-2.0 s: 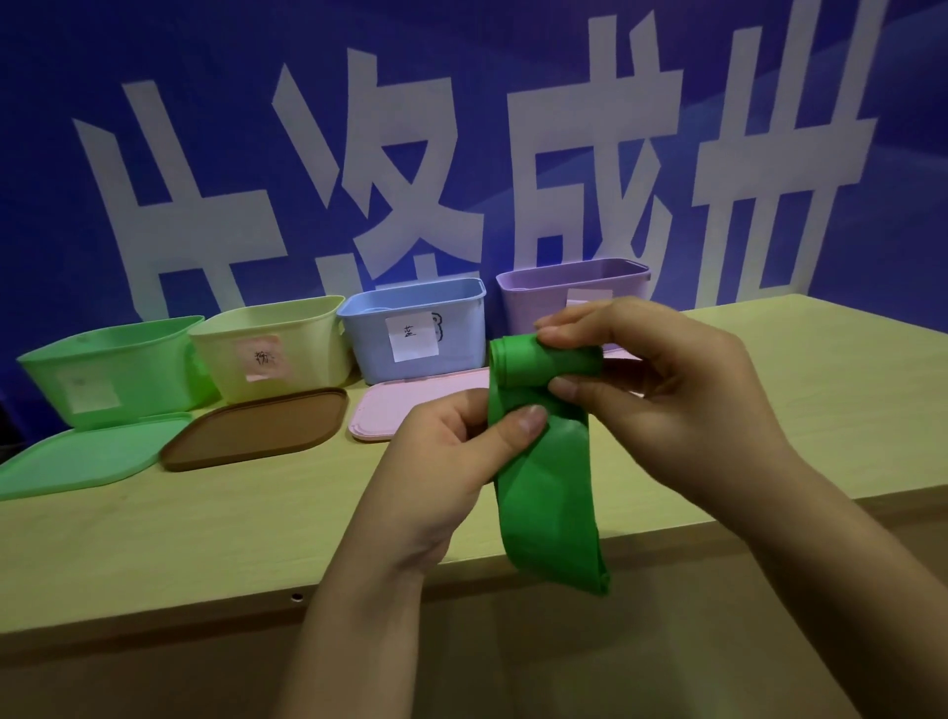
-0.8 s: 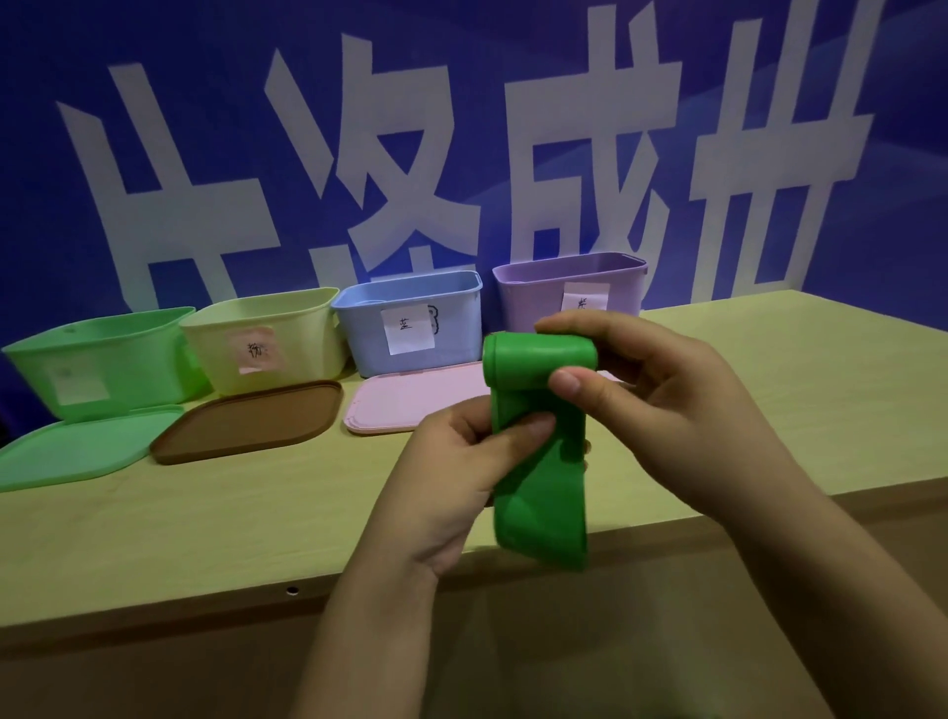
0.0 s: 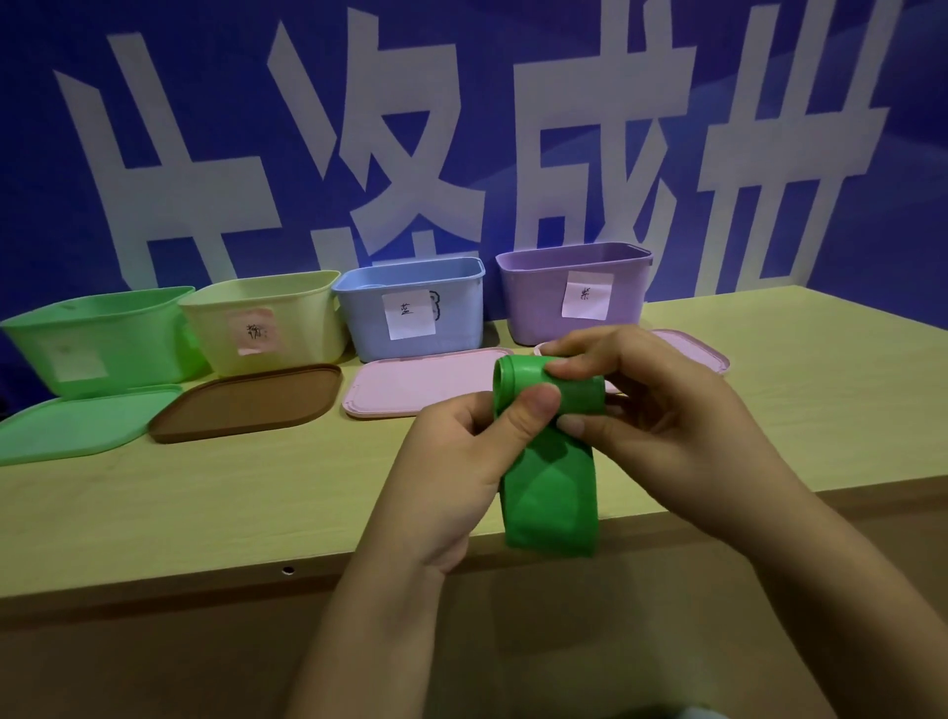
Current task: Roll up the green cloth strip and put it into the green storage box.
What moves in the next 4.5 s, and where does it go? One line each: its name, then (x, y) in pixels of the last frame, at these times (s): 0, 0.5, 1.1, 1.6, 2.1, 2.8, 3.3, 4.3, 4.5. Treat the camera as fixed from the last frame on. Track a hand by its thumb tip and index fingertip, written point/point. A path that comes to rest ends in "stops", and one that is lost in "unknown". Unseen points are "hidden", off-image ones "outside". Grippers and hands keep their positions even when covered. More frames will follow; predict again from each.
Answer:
green cloth strip: (548, 442) (539, 442) (549, 409) (539, 419) (550, 400) (561, 415) (550, 413) (540, 405) (551, 427)
left hand: (555, 400)/(566, 411) (544, 439)/(551, 404) (553, 432)/(563, 413) (542, 412)/(553, 413) (549, 431)/(553, 402) (561, 450)/(564, 419) (548, 443)/(553, 410) (568, 458)/(523, 378) (595, 480)/(557, 394)
right hand: (555, 419)/(549, 382) (570, 395)/(535, 356) (559, 381)/(560, 332) (536, 418)/(532, 369) (559, 388)/(546, 335) (567, 426)/(555, 369) (573, 388)/(541, 346) (585, 430)/(552, 346) (582, 385)/(562, 421)

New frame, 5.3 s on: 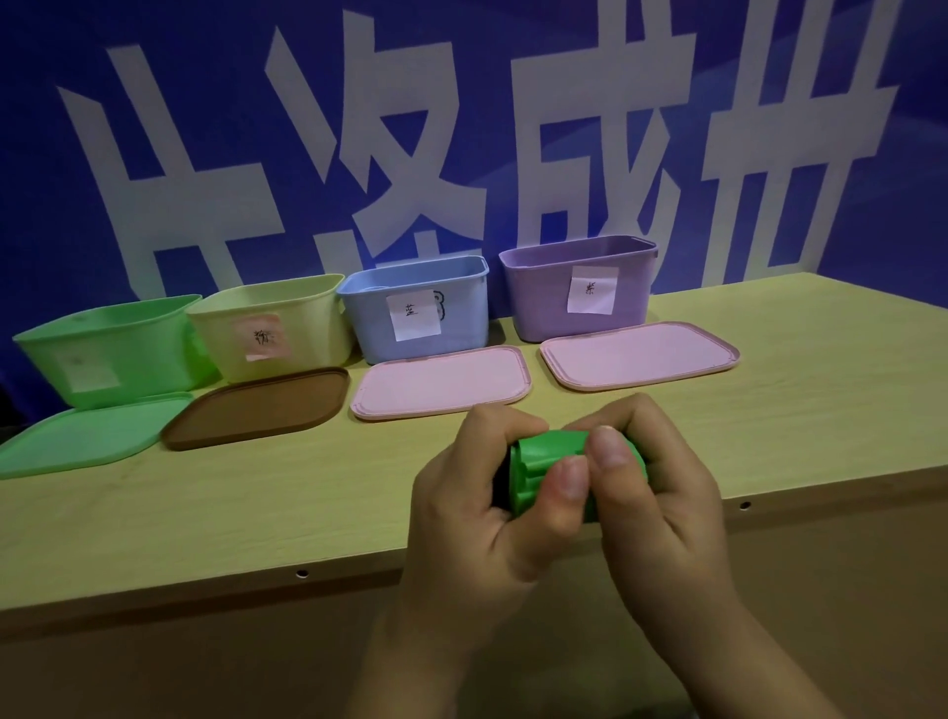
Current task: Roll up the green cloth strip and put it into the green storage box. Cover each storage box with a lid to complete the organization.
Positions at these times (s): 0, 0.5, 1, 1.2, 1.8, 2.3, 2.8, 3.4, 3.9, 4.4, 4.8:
green cloth strip: (570, 467) (567, 467) (527, 499) (479, 424) (331, 212) (92, 222) (106, 295) (180, 356) (145, 332) stops
left hand: (590, 448)/(559, 439) (548, 424)/(541, 485) (518, 452)/(535, 468) (496, 447)/(471, 370) (341, 266)/(356, 209) (115, 251)/(120, 225) (117, 307)/(126, 294) (173, 370)/(195, 355) (76, 287)/(88, 268) (28, 472)/(55, 459) outside/(32, 460)
right hand: (592, 438)/(576, 467) (561, 464)/(561, 403) (517, 465)/(534, 473) (468, 415)/(494, 426) (304, 236)/(331, 217) (107, 231)/(156, 211) (102, 280)/(148, 266) (145, 301)/(179, 285) (93, 351)/(101, 348) (93, 473)/(84, 464) (103, 447)/(108, 434)

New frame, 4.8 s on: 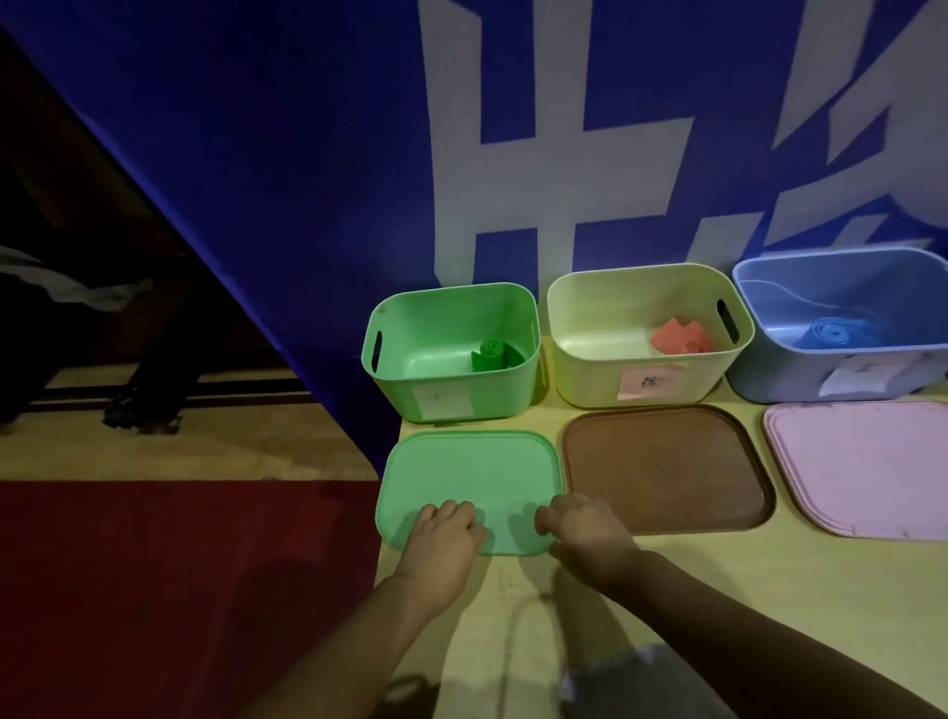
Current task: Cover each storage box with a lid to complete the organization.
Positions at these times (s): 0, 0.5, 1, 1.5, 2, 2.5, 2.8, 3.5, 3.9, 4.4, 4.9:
green lid: (471, 491) (469, 422) (438, 331) (452, 335) (453, 344) (453, 345) (462, 335) (445, 334) stops
brown lid: (667, 468) (667, 468) (667, 468) (667, 468) (667, 468) (667, 468) (667, 468) (665, 471) (682, 460) (686, 340) (645, 309)
left hand: (452, 545)/(472, 537) (410, 379)/(409, 365) (359, 324)/(356, 327) (377, 327)/(377, 323) (378, 341)/(381, 334) (386, 345)/(363, 325) (413, 332)/(397, 292) (618, 518)/(618, 505) (642, 450)/(649, 447) (589, 269)/(580, 253) (575, 339)/(577, 299)
right hand: (549, 538)/(535, 512) (537, 378)/(538, 377) (506, 258)/(516, 257) (512, 287)/(533, 268) (515, 292)/(528, 274) (516, 304)/(523, 288) (517, 314)/(533, 281) (686, 533)/(677, 519) (746, 453)/(739, 441) (819, 301)/(804, 305) (725, 273)/(718, 293)

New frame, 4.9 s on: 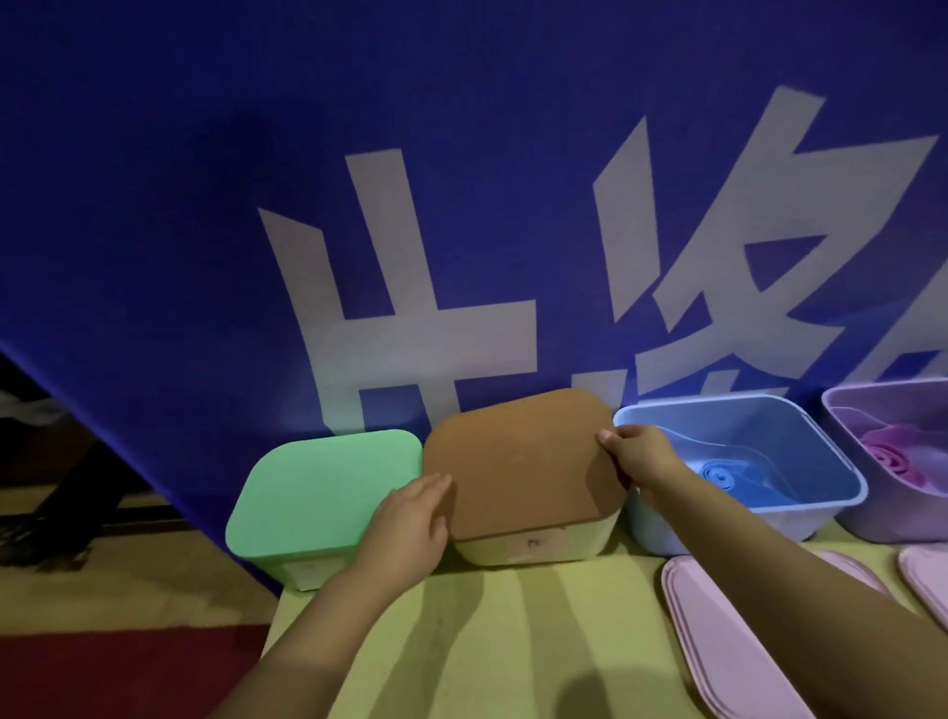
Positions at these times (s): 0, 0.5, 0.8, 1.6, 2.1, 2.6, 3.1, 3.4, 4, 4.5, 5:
pink lid: (748, 645) (748, 645) (748, 645) (748, 645) (748, 645) (759, 627) (792, 609) (768, 542) (706, 446) (700, 459) (692, 457)
left hand: (444, 507)/(449, 461) (464, 530)/(473, 472) (454, 512)/(478, 469) (490, 554)/(476, 502) (583, 563)/(577, 521) outside/(765, 658) (876, 639)/(853, 630) (797, 498)/(814, 511) (750, 483)/(679, 439) (686, 547)/(680, 508) (634, 565)/(665, 512)
right hand: (597, 428)/(597, 445) (606, 429)/(613, 438) (611, 437)/(619, 435) (601, 450)/(591, 430) (710, 571)/(712, 539) outside (938, 641)/(913, 620) outside (845, 452)/(841, 457) (837, 458)/(843, 446) (839, 458)/(827, 446)

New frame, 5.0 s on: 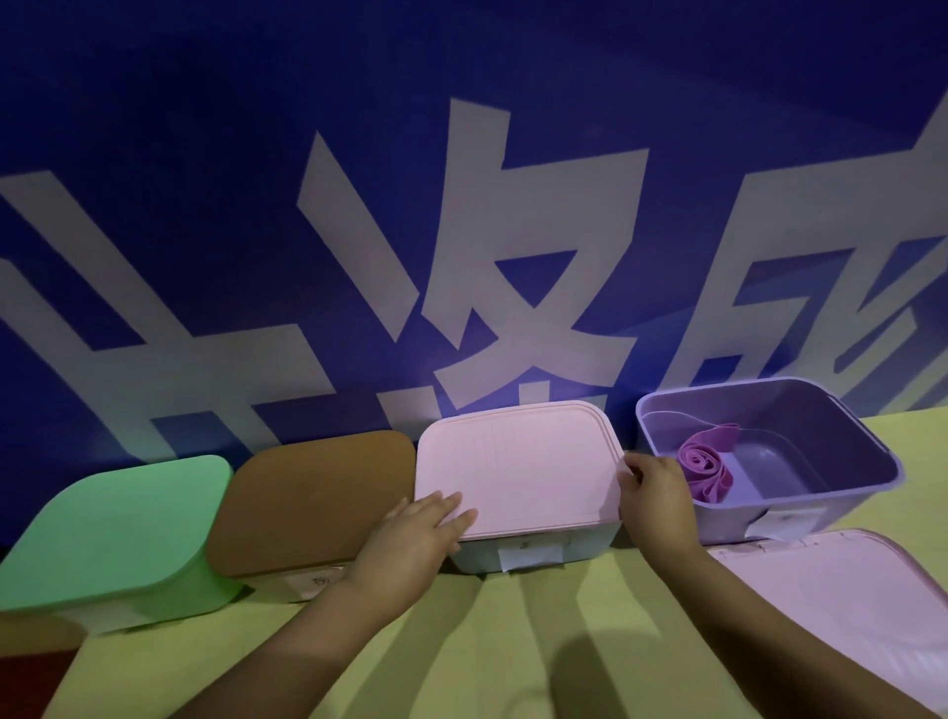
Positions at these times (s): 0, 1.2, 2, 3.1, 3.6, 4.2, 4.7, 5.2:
pink lid: (844, 615) (844, 615) (812, 611) (842, 607) (742, 443) (710, 451) (707, 459) (697, 463)
left hand: (426, 592)/(462, 534) (417, 599)/(461, 552) (766, 707)/(767, 652) (862, 563)/(897, 561) (751, 434)/(733, 388) (707, 503)/(715, 454) (684, 416)/(659, 391) (639, 405)/(638, 407)
right hand: (629, 472)/(625, 458) (606, 502)/(600, 440) outside/(882, 686) outside (909, 448)/(900, 447) (870, 440)/(860, 427) (874, 441)/(862, 430) (854, 440)/(847, 408)

